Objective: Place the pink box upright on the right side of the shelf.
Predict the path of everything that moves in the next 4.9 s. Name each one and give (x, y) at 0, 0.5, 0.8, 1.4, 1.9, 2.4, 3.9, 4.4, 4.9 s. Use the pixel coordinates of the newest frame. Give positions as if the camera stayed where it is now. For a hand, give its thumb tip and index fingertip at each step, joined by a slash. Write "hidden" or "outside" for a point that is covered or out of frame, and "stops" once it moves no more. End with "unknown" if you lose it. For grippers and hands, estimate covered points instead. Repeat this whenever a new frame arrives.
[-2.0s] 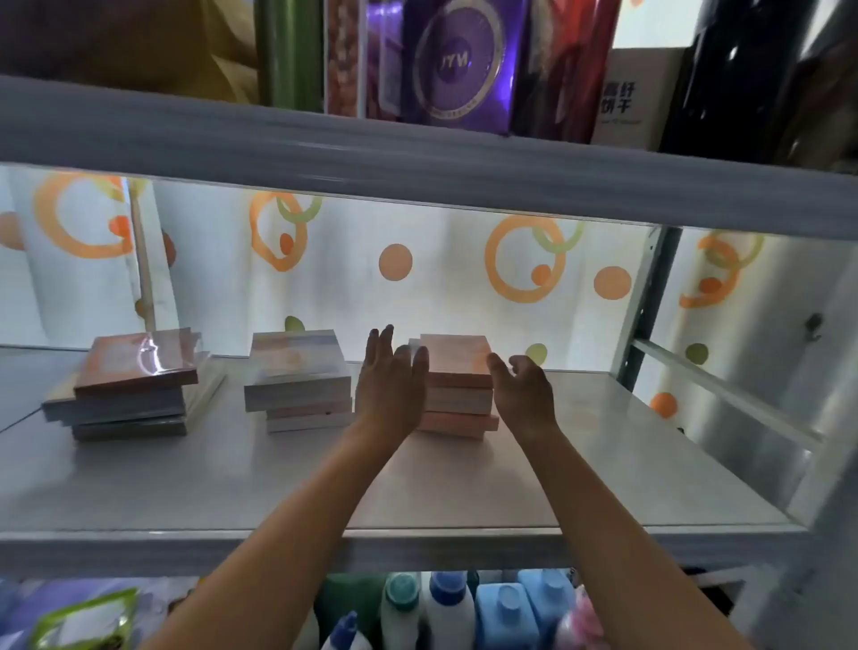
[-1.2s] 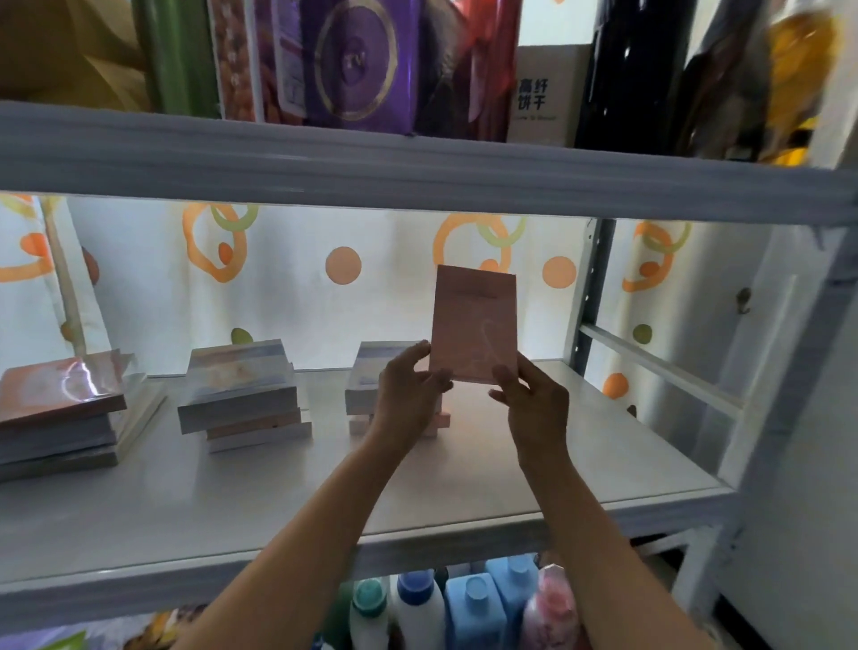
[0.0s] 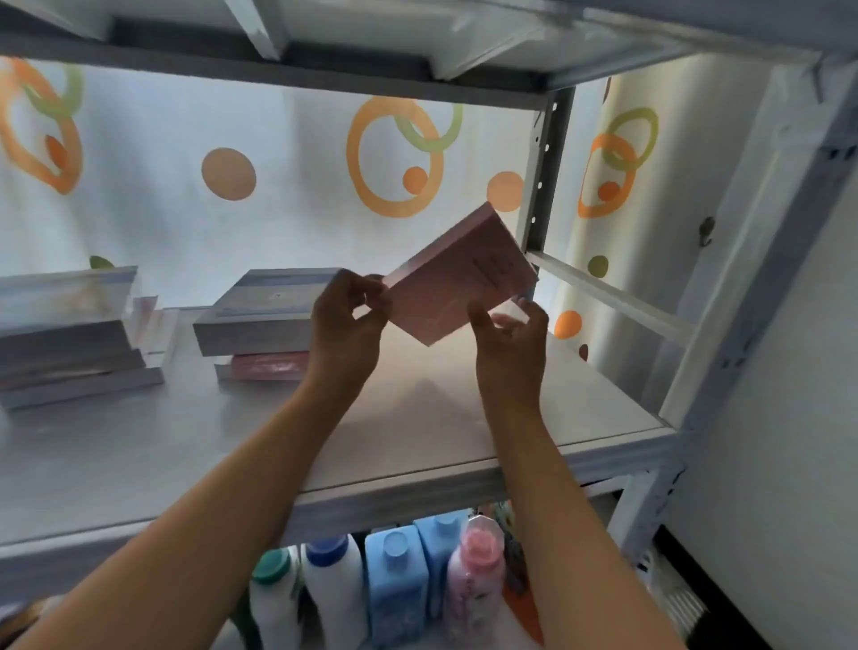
pink box: (457, 275) (423, 308) (457, 265) (453, 272) (479, 268) (478, 302) (492, 296) (464, 283) (474, 289)
left hand: (385, 305)/(379, 302) (369, 285)/(388, 265) (394, 296)/(388, 275) (409, 314)/(413, 302) (434, 314)/(431, 296) (416, 318)/(421, 304) (452, 322)/(455, 317) (430, 311)/(432, 324) (429, 327)/(435, 330)
right hand: (473, 299)/(521, 292) (460, 314)/(466, 293) (498, 297)/(499, 295) (488, 297)/(487, 298) (480, 286)/(516, 283) (520, 278)/(473, 269) (460, 330)/(476, 314) (476, 319)/(494, 274) (482, 323)/(502, 298)

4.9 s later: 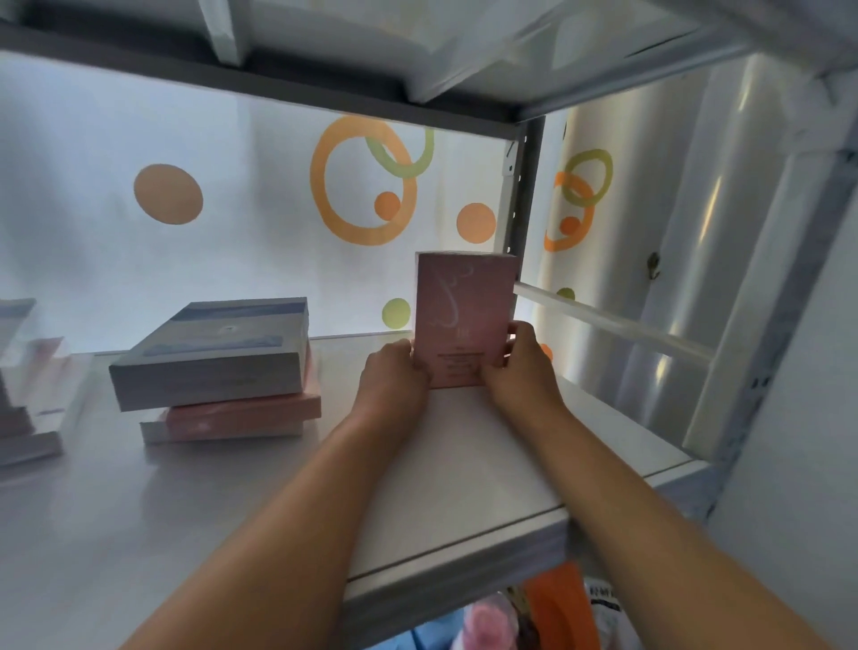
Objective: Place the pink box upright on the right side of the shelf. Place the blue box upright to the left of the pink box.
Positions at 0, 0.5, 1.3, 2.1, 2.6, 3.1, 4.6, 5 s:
pink box: (464, 319) (466, 319) (528, 314) (520, 316) (522, 316) (522, 316) (501, 322) (501, 322)
blue and white Romeson box: (219, 351) (219, 351) (219, 351) (219, 351) (219, 351) (219, 351) (233, 325) (252, 274)
left hand: (416, 363)/(422, 366) (424, 370)/(422, 367) (482, 370)/(493, 335) (468, 369)/(478, 372) (474, 368)/(446, 316) (479, 366)/(454, 314) (174, 330)/(189, 358) (202, 351)/(192, 316)
right hand: (476, 356)/(494, 327) (467, 349)/(495, 326) (533, 344)/(550, 331) (515, 347)/(534, 327) (523, 342)/(538, 332) (537, 340)/(550, 331) (291, 333)/(281, 344) (316, 337)/(311, 314)

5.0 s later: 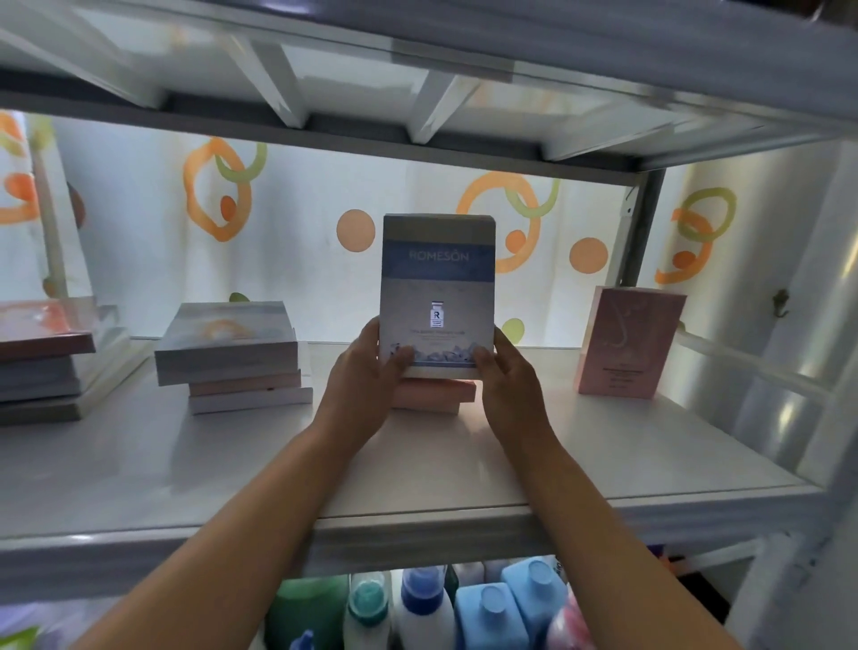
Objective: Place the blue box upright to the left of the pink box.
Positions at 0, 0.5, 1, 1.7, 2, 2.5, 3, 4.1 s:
blue and white Romeson box: (437, 295) (452, 289) (486, 277) (490, 282) (516, 281) (515, 281) (515, 279) (527, 326)
left hand: (406, 345)/(398, 321) (429, 346)/(400, 307) (441, 340)/(424, 302) (458, 359)/(454, 342) (452, 345)/(444, 334) (448, 365)/(451, 336) (505, 390)/(484, 331) (477, 369)/(472, 346)
right hand: (480, 342)/(473, 326) (482, 336)/(488, 322) (461, 329)/(526, 288) (524, 318)/(478, 306) (560, 313)/(493, 293) (562, 311)/(493, 295) (520, 319)/(499, 313) (531, 362)/(555, 380)

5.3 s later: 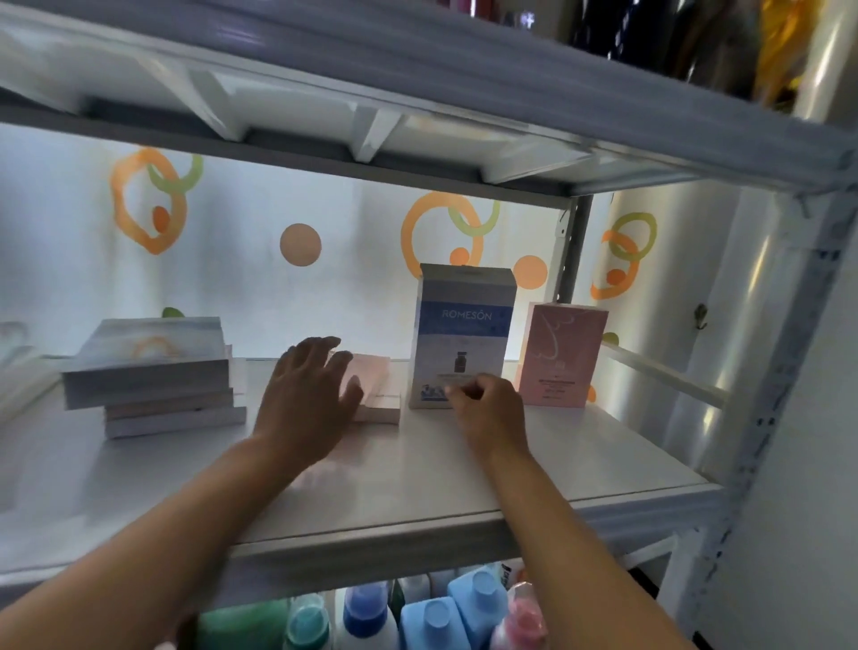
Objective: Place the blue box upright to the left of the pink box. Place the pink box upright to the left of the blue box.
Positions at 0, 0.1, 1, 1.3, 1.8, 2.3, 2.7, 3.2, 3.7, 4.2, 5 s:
pink box: (365, 378) (348, 381) (339, 352) (341, 326) (361, 317) (345, 344) (353, 371) (337, 380) (342, 359) (367, 328) (313, 330)
left hand: (352, 380)/(345, 358) (320, 375)/(320, 362) (315, 380)/(285, 339) (330, 379)/(287, 325) (308, 340)/(303, 308) (280, 338)/(302, 318) (307, 338)/(319, 329) (291, 330)/(293, 318) (307, 329)/(282, 284) (316, 349)/(320, 350) (341, 326)/(315, 311)
right hand: (452, 385)/(453, 395) (433, 380)/(434, 395) (353, 378)/(365, 390) (359, 364)/(369, 344) (360, 363)/(386, 356) (365, 352)/(445, 315) (348, 365)/(395, 320) (345, 371)/(376, 336) (378, 359)/(383, 356) (407, 346)/(397, 354) (334, 375)/(334, 359)

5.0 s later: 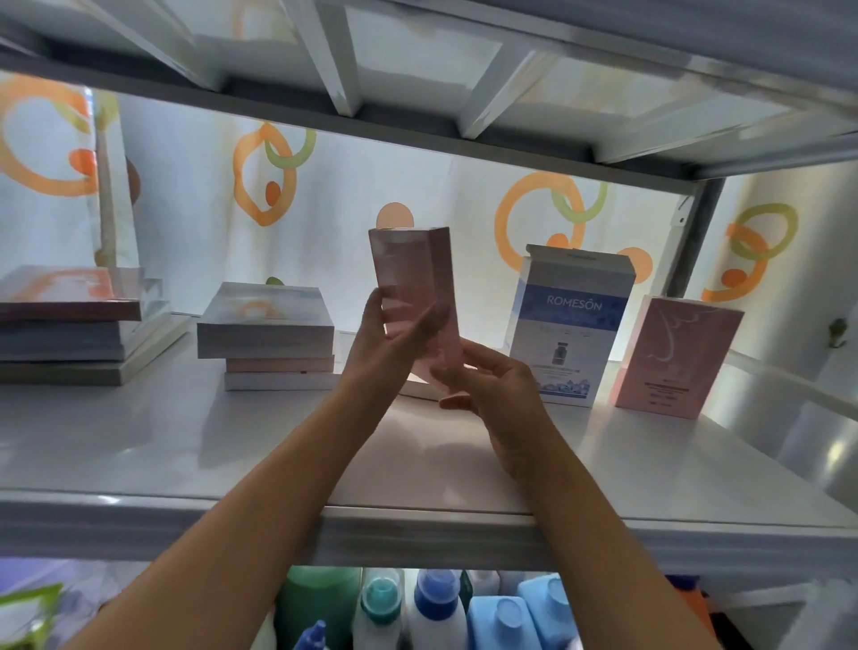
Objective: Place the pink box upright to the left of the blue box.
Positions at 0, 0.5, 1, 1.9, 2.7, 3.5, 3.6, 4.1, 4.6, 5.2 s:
pink box: (418, 303) (418, 309) (428, 314) (456, 314) (488, 317) (702, 382) (699, 376) stops
left hand: (453, 299)/(419, 285) (360, 280)/(413, 283) (370, 275)/(422, 304) (423, 335)/(431, 341) (449, 352)/(441, 322) (670, 413)/(661, 386) (669, 409)/(664, 377) (665, 418)/(661, 368) (652, 418)/(651, 371) (640, 414)/(637, 381)
right hand: (436, 351)/(434, 336) (449, 345)/(470, 328) (449, 351)/(469, 329) (446, 343)/(439, 346) (517, 321)/(514, 320) (725, 399)/(721, 398) (723, 405)/(717, 405) (724, 416)/(721, 417) (726, 412)/(723, 414) (726, 414)/(740, 412)

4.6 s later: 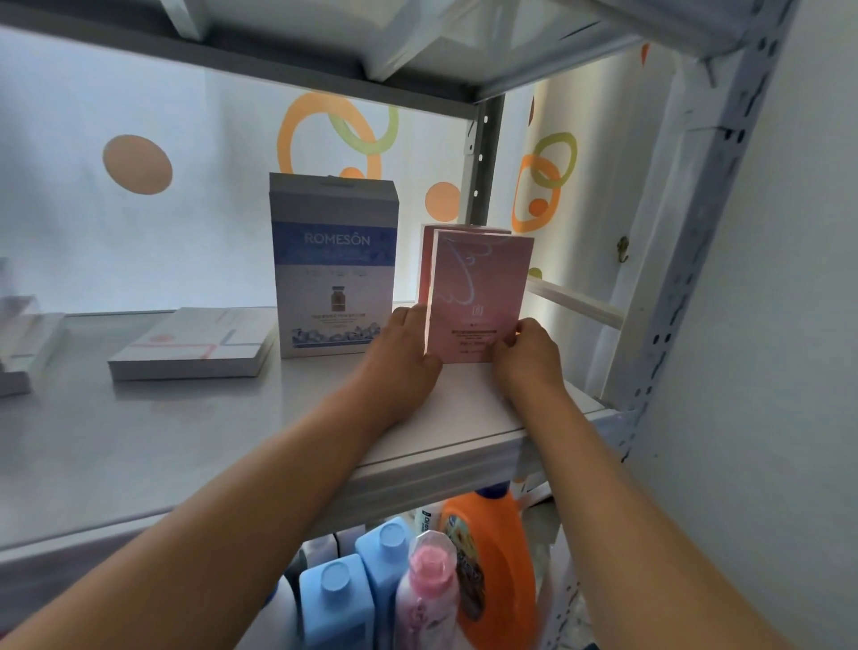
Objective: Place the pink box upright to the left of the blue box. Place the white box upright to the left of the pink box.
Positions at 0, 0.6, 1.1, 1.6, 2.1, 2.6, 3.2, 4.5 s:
white box with red and blue lines: (197, 342) (197, 342) (197, 342) (197, 342) (172, 325) (140, 265) (148, 251) (176, 298)
left hand: (433, 350)/(432, 303) (424, 348)/(422, 315) (383, 319)/(391, 313) (111, 332)/(93, 333) (137, 344)/(107, 351) (160, 343)/(109, 348) (145, 329)/(100, 299) (66, 350)/(103, 361)
right hand: (502, 331)/(503, 334) (502, 333)/(514, 328) (451, 325)/(447, 337) (241, 337)/(265, 351) (199, 339)/(243, 365) (207, 295)/(249, 267) (239, 288)/(264, 263) (214, 342)/(212, 276)

